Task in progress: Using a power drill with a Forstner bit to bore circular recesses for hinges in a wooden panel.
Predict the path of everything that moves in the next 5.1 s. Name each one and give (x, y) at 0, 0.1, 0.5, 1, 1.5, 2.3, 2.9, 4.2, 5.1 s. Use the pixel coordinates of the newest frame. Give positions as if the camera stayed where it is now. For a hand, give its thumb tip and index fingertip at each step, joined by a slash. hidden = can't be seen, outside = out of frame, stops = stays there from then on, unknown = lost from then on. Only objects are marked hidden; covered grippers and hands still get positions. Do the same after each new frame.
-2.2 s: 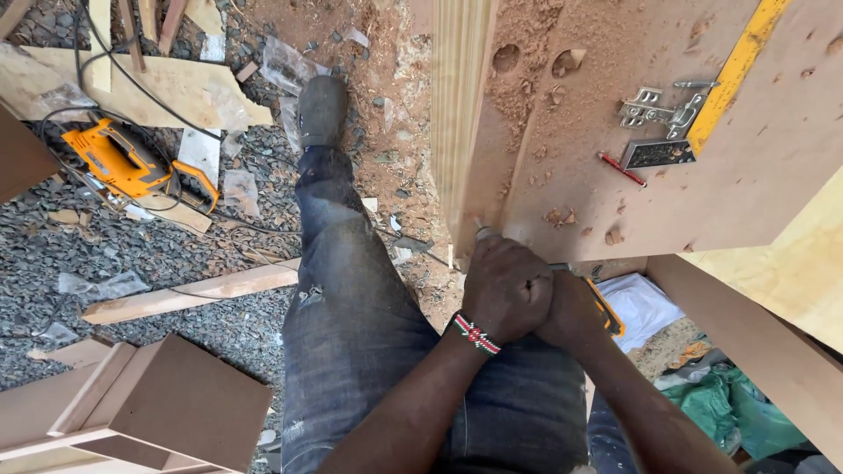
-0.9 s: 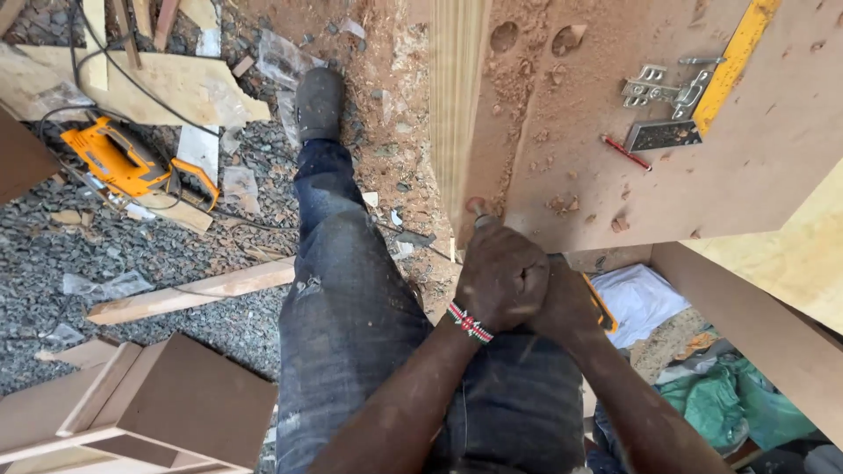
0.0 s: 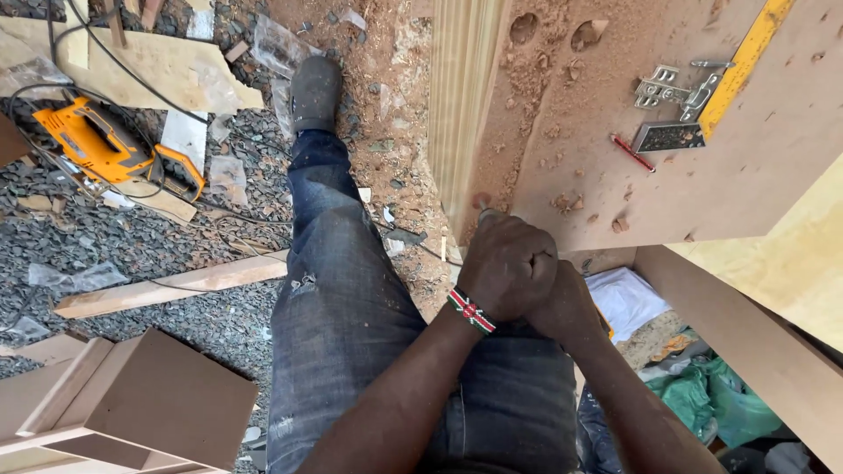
orange cordless drill with red Forstner bit: (540, 279) (541, 280) (544, 298) (613, 308) (583, 292) (578, 291) (577, 290) (568, 292) (571, 291)
left hand: (547, 229)/(551, 258) (544, 244)/(554, 264) (525, 271)/(541, 271) (522, 204)/(516, 193) (564, 218)/(564, 239) (588, 232)/(585, 241) (588, 230)/(584, 238) (574, 235)/(573, 229) (566, 232)/(568, 232)
right hand: (515, 273)/(533, 285) (513, 272)/(532, 282) (528, 294)/(547, 301) (565, 317)/(585, 327) (566, 317)/(584, 322) (576, 288)/(589, 288) (576, 289)/(586, 285) (558, 316)/(568, 303) (561, 311)/(567, 303)

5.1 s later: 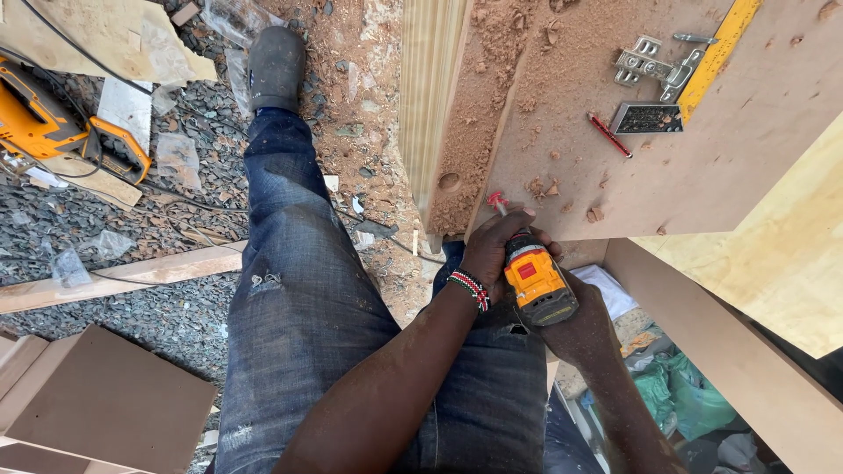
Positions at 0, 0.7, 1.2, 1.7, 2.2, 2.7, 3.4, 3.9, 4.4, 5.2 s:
orange cordless drill with red Forstner bit: (535, 279) (565, 286) (569, 281) (558, 282) (567, 278) (547, 282) (550, 284) (536, 284) stops
left hand: (532, 217)/(534, 218) (571, 276)/(583, 279) (574, 264)/(589, 270) (559, 261)/(577, 270) (602, 246)/(602, 261) (548, 261)/(562, 280) (574, 260)/(579, 278) (548, 257)/(562, 276) (555, 245)/(570, 271) (571, 257)/(568, 273)
right hand: (524, 300)/(531, 292) (536, 292)/(550, 293) (533, 292)/(546, 291) (519, 296)/(533, 293) (542, 292)/(550, 287) (514, 299)/(524, 288) (506, 291)/(526, 297) (507, 297)/(520, 292) (501, 286)/(518, 291) (510, 279)/(523, 283)

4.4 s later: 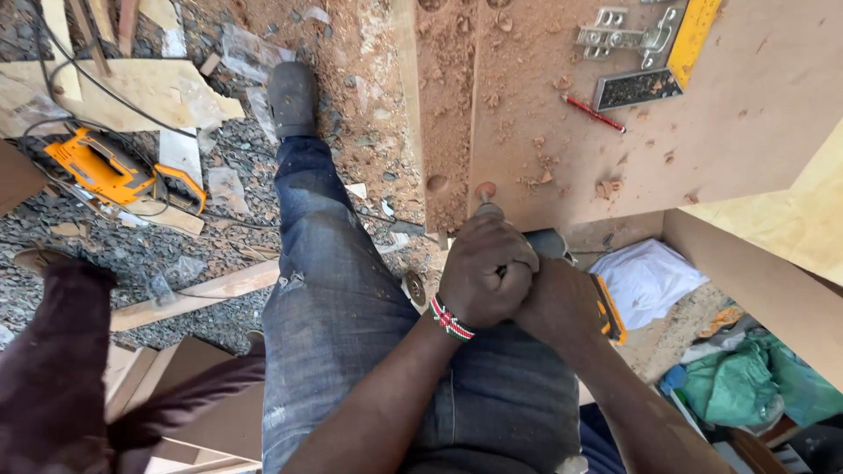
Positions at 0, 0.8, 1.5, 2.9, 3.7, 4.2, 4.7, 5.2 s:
orange cordless drill with red Forstner bit: (529, 276) (536, 276) (539, 285) (533, 283) (497, 279) (494, 279) (491, 275) (494, 268)
left hand: (526, 249)/(547, 273) (548, 258)/(547, 274) (554, 274)/(557, 283) (550, 277)/(548, 290) (499, 272)/(508, 278) (506, 250)/(512, 262) (497, 255)/(504, 264) (491, 236)/(486, 234)
right hand: (508, 287)/(527, 290) (523, 276)/(539, 280) (520, 264)/(533, 266) (514, 273)/(528, 273) (499, 277)/(513, 274) (497, 276)/(511, 272) (495, 274)/(509, 270) (483, 277)/(500, 272)

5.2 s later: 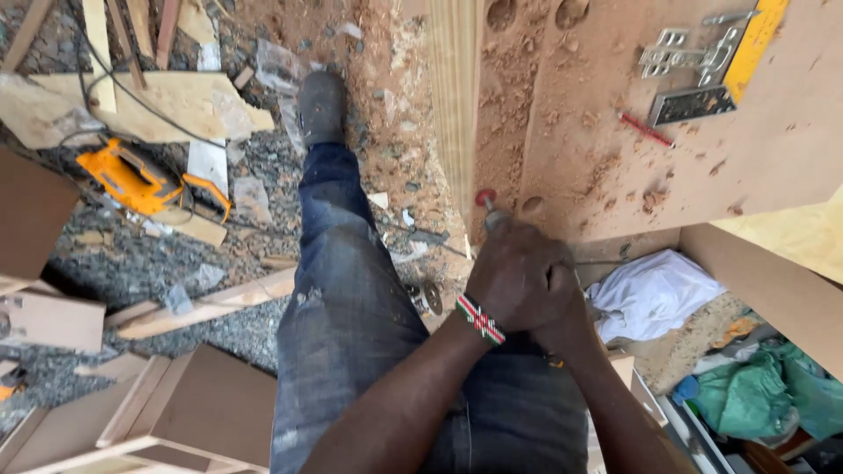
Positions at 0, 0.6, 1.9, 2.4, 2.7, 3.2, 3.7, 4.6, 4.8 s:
orange cordless drill with red Forstner bit: (535, 279) (527, 291) (473, 82) (489, 33) (464, 212) (464, 239) (465, 275) (544, 32) (553, 67)
left hand: (541, 248)/(534, 247) (551, 259)/(550, 272) (325, 236)/(338, 236) (323, 252)/(337, 250) (315, 252)/(331, 251) (326, 260)/(340, 260) (332, 268)/(345, 267) (316, 269)/(325, 267) (297, 259)/(309, 258)
right hand: (520, 288)/(535, 282) (511, 287)/(527, 292) (440, 88)/(441, 108) (451, 48)/(460, 67) (449, 204)/(447, 217) (445, 235)/(444, 249) (446, 269)/(452, 287) (508, 21)/(503, 54) (538, 45)/(520, 78)

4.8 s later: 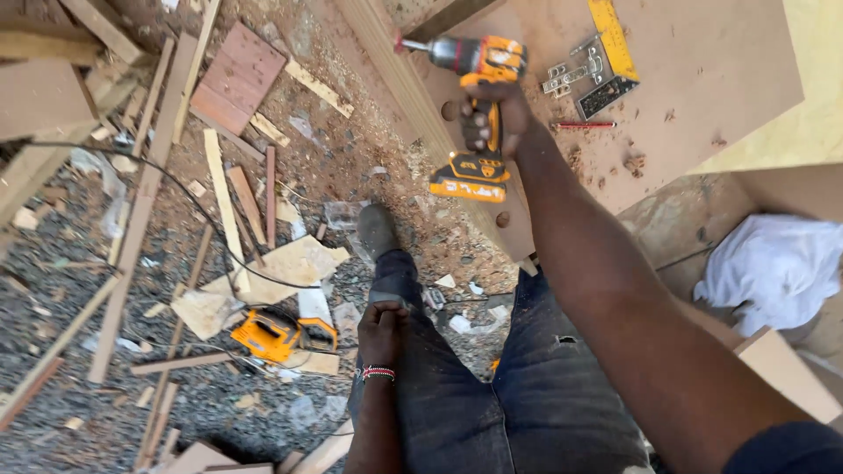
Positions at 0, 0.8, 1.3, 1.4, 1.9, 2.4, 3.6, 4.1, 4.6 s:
orange cordless drill with red Forstner bit: (485, 99) (504, 193) (505, 186) (525, 224) (484, 228) (437, 146) (475, 280) (515, 287) (534, 250)
left hand: (390, 309)/(398, 306) (341, 320)/(349, 318) (338, 333)/(347, 329) (345, 328)/(353, 325) (363, 219)/(374, 218) (279, 117)/(292, 123) (362, 200)/(364, 209) (356, 202)/(362, 211) (423, 146)/(423, 137)
right hand: (470, 93)/(470, 114) (497, 176)/(488, 193) (491, 174)/(484, 188) (513, 213)/(504, 228) (474, 218)/(469, 227) (425, 132)/(421, 147) (473, 263)/(470, 265) (515, 263)/(502, 283) (519, 225)/(504, 252)

